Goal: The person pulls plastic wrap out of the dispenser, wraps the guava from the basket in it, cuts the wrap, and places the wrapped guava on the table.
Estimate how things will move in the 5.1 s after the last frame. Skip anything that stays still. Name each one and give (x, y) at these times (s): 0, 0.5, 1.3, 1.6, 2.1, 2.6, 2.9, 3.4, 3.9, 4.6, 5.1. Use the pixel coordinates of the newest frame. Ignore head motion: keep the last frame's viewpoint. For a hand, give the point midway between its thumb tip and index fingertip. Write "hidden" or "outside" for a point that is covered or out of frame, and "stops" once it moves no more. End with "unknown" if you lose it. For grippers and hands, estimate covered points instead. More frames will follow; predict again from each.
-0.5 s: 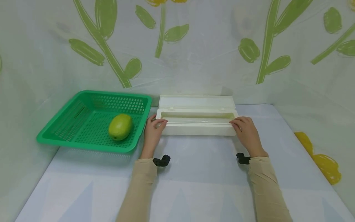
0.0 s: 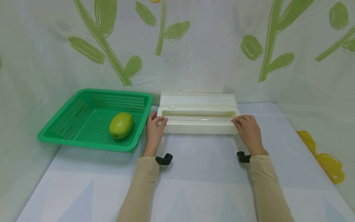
clear plastic wrap: (199, 119) (200, 119) (200, 119) (200, 119) (201, 119) (201, 119) (201, 119) (200, 122) (200, 125) stops
left hand: (165, 119) (170, 119) (167, 119) (166, 118) (165, 116) (163, 116) (164, 116) (165, 125) (164, 127) (163, 129) (165, 131)
right hand: (233, 122) (233, 122) (235, 121) (235, 120) (237, 119) (238, 119) (238, 123) (236, 126) (237, 130) (239, 132) (234, 133)

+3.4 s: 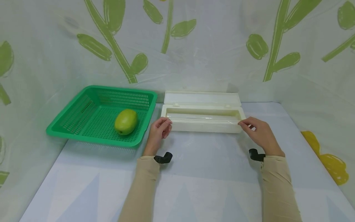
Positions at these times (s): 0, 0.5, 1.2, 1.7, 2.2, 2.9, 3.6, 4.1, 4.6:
left hand: (169, 122) (168, 125) (167, 126) (169, 128) (175, 127) (171, 127) (171, 126) stops
right hand: (240, 125) (241, 129) (242, 132) (237, 132) (236, 131) (237, 132) (239, 130) stops

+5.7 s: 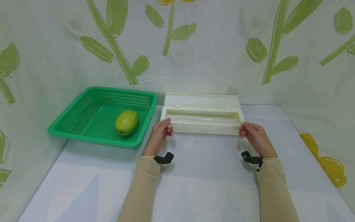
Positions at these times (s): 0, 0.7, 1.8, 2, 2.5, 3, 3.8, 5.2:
left hand: (169, 124) (168, 123) (167, 120) (166, 120) (167, 119) (167, 117) stops
right hand: (242, 128) (244, 126) (247, 122) (247, 122) (249, 121) (250, 120) (251, 119) (255, 118)

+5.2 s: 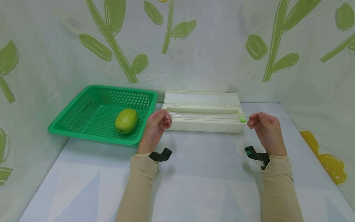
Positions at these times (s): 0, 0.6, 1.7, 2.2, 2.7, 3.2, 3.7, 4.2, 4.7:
right hand: (255, 116) (257, 116) (260, 114) (261, 114) (264, 114) (265, 113) (266, 113) (267, 112) (269, 112)

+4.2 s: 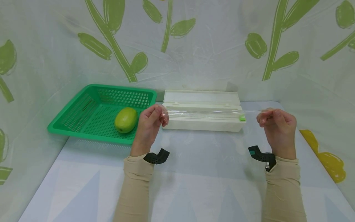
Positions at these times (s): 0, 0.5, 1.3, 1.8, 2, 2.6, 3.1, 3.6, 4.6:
clear plastic wrap: (209, 113) (210, 112) (210, 113) (210, 113) (211, 114) (211, 114) (212, 115) (212, 115) (214, 119)
left hand: (160, 113) (160, 113) (158, 113) (157, 114) (157, 114) (156, 115) (154, 115) (152, 116) (149, 120)
right hand: (267, 111) (269, 111) (273, 111) (276, 112) (277, 112) (281, 113) (284, 115) (288, 116) (298, 126)

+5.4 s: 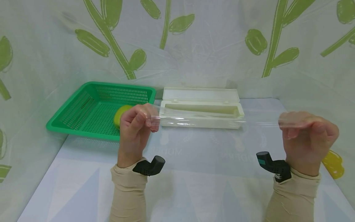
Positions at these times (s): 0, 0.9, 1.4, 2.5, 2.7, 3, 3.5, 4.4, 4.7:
clear plastic wrap: (214, 119) (211, 126) (207, 143) (202, 158) (202, 160) (202, 161) stops
left hand: (146, 121) (147, 134) (153, 163) (155, 198) (155, 203) (155, 207) (154, 211) (155, 202) (156, 201)
right hand: (302, 127) (298, 134) (276, 157) (245, 203) (247, 211) (248, 218) outside (249, 221) (248, 219)

